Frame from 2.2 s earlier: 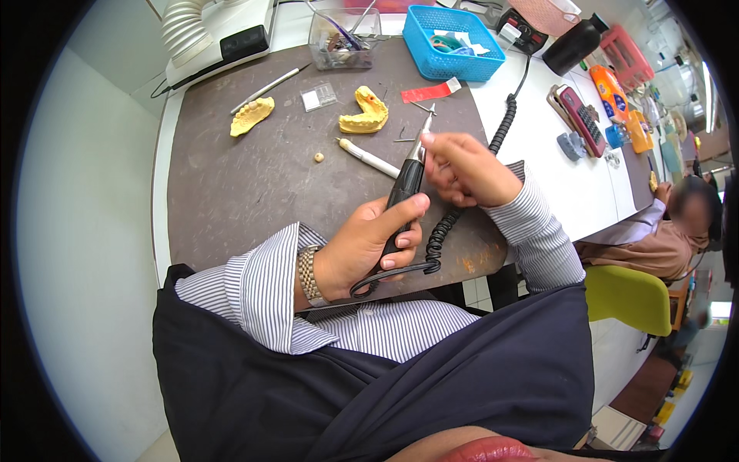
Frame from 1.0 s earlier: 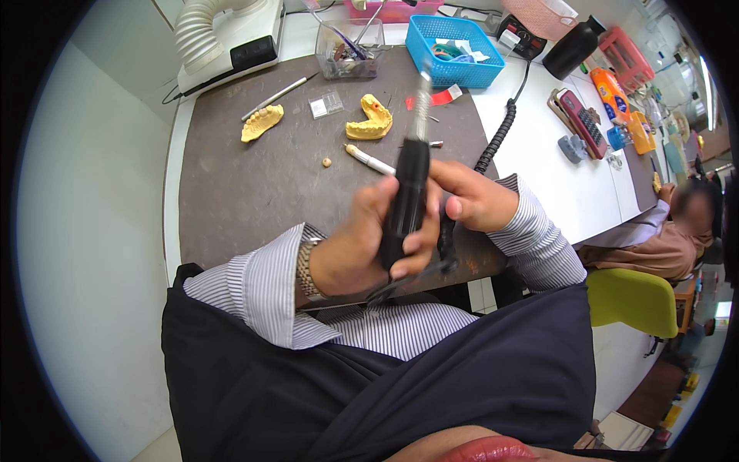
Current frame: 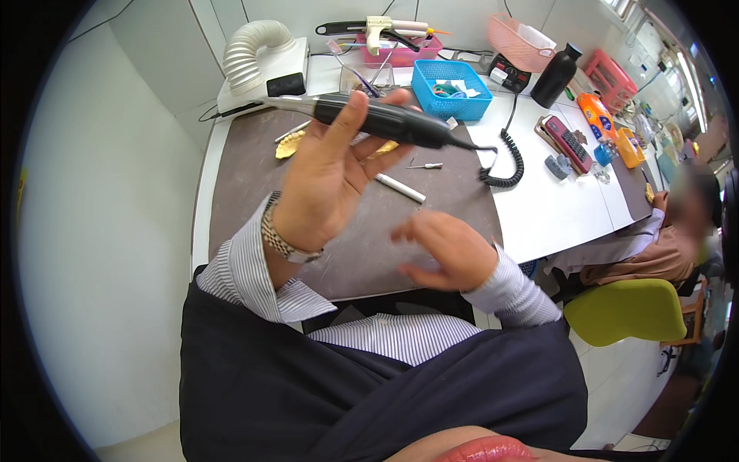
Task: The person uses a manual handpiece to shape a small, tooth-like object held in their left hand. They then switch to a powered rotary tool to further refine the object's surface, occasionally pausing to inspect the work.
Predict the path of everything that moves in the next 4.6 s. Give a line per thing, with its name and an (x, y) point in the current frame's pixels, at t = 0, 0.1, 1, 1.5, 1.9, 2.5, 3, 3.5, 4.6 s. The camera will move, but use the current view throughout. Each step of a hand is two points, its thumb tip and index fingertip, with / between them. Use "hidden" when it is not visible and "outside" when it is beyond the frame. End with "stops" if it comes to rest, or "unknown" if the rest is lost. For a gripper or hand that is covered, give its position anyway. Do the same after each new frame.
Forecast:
black and silver rotary handpiece: (364, 118) (398, 154) (611, 100) (552, 111) (533, 125) (525, 126) (523, 126) (528, 127) (476, 150)
small ivory tooth crown: hidden hidden hidden hidden hidden (488, 253) (492, 281) (490, 294) (391, 173)
left hand: (352, 90)/(384, 96) (387, 128)/(418, 135) (349, 185)/(351, 174) (476, 268)/(497, 267) (497, 348)/(523, 310) (467, 294)/(490, 268) (456, 319)/(496, 283) (457, 325)/(498, 288) (395, 193)/(401, 176)
right hand: (415, 269)/(406, 234) (399, 243)/(413, 165) (629, 102)/(619, 115) (561, 102)/(547, 88) (529, 108)/(527, 113) (513, 108)/(509, 112) (511, 111)/(505, 110) (512, 108)/(508, 109) (462, 158)/(463, 147)

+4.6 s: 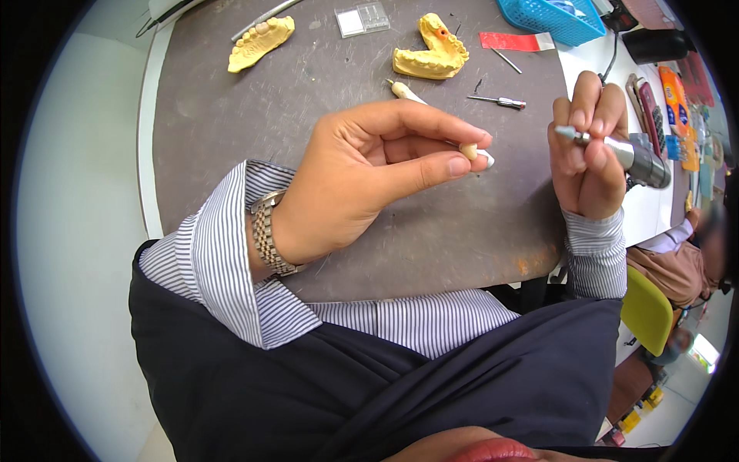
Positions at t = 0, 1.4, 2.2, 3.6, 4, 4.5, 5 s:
black and silver rotary handpiece: (624, 156) (598, 172) (575, 185) (570, 184) stops
small ivory tooth crown: (469, 150) (471, 161) (468, 160) (470, 169) stops
left hand: (455, 168)/(472, 133) (455, 175)/(471, 144) (447, 176)/(462, 141) (447, 187)/(469, 156) stops
right hand: (597, 154)/(599, 128) (556, 164)/(572, 145) (526, 196)/(548, 165) (513, 195)/(540, 171) stops

